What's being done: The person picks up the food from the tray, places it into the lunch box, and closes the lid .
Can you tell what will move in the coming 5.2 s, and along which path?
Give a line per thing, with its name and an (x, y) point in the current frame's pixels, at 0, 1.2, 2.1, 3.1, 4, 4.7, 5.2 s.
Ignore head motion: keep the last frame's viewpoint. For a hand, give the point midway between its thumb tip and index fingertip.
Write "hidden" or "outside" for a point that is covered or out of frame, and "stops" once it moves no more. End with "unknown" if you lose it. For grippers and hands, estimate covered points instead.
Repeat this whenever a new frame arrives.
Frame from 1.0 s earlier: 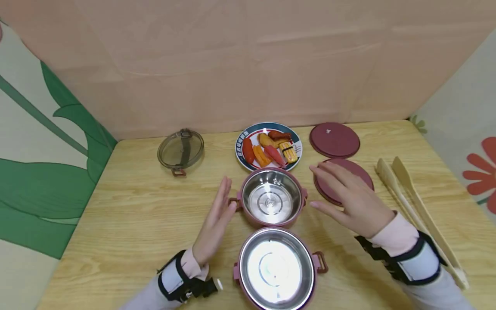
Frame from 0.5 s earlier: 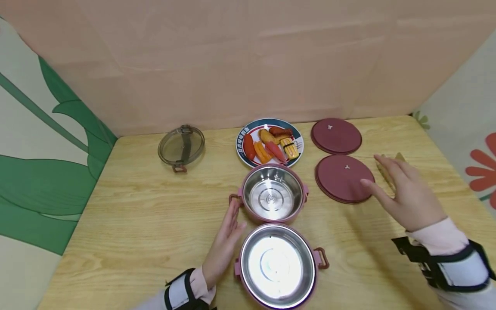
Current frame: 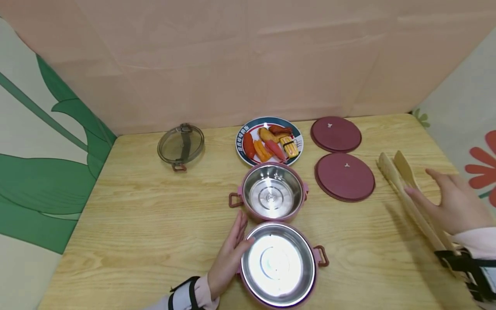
cream kitchen tongs: (421, 210) (422, 211) (422, 201) (424, 194) (399, 173) (349, 161) (329, 160)
left hand: (260, 222) (268, 227) stops
right hand: (430, 177) (436, 222) (449, 210) (448, 202) (421, 183) (374, 171) (360, 170)

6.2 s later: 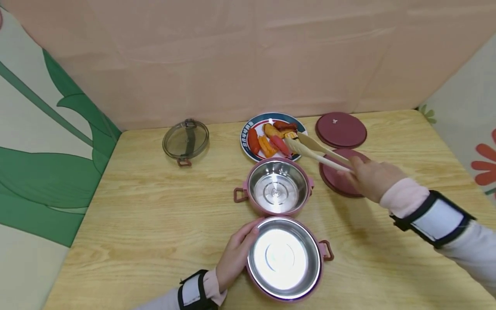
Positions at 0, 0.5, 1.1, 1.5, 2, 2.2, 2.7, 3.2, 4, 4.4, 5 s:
cream kitchen tongs: (328, 158) (321, 156) (322, 153) (327, 153) (335, 156) (339, 163) (342, 186) (347, 215) (348, 245) (350, 253) (340, 247)
yellow sushi with black band: (292, 141) (290, 140) (289, 138) (289, 137) (290, 136) (288, 140) (281, 159) (278, 185) (279, 224) (282, 236) (279, 236)
right hand: (362, 172) (354, 170) (353, 167) (357, 168) (365, 169) (371, 176) (381, 202) (381, 227) (387, 254) (387, 258) (371, 252)

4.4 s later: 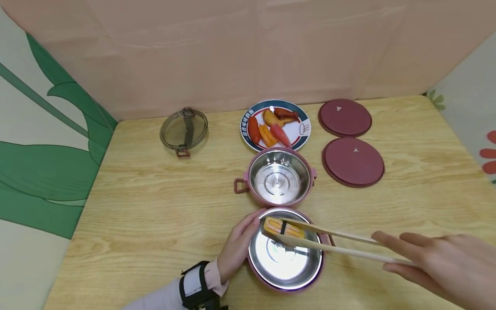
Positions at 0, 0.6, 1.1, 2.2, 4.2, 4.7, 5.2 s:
cream kitchen tongs: (353, 245) (343, 240) (343, 241) (347, 229) (325, 145) (329, 144) (333, 144)
right hand: (390, 252) (375, 246) (372, 246) (383, 233) (352, 153) unknown

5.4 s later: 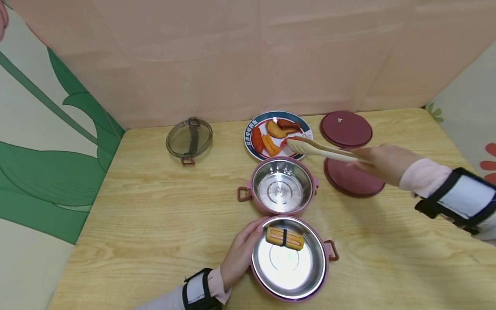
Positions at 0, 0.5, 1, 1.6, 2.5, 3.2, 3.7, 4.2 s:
cream kitchen tongs: (336, 152) (342, 153) (358, 178) (359, 234) (347, 246) (342, 251) stops
red tuna sushi: (291, 142) (288, 137) (280, 166) (282, 233) (279, 245) (277, 249) (279, 252) (278, 256)
right hand: (361, 161) (371, 161) (396, 184) (397, 235) (379, 251) (372, 256) (377, 258) (375, 259)

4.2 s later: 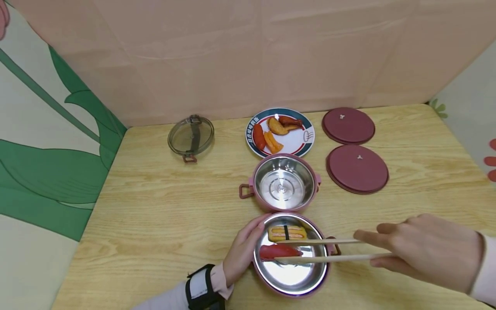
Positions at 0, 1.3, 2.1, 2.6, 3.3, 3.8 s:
cream kitchen tongs: (346, 251) (357, 235) (359, 194) (356, 173) (347, 151) (341, 136)
right hand: (377, 255) (391, 234) (393, 197) (395, 175) (383, 154) (370, 140)

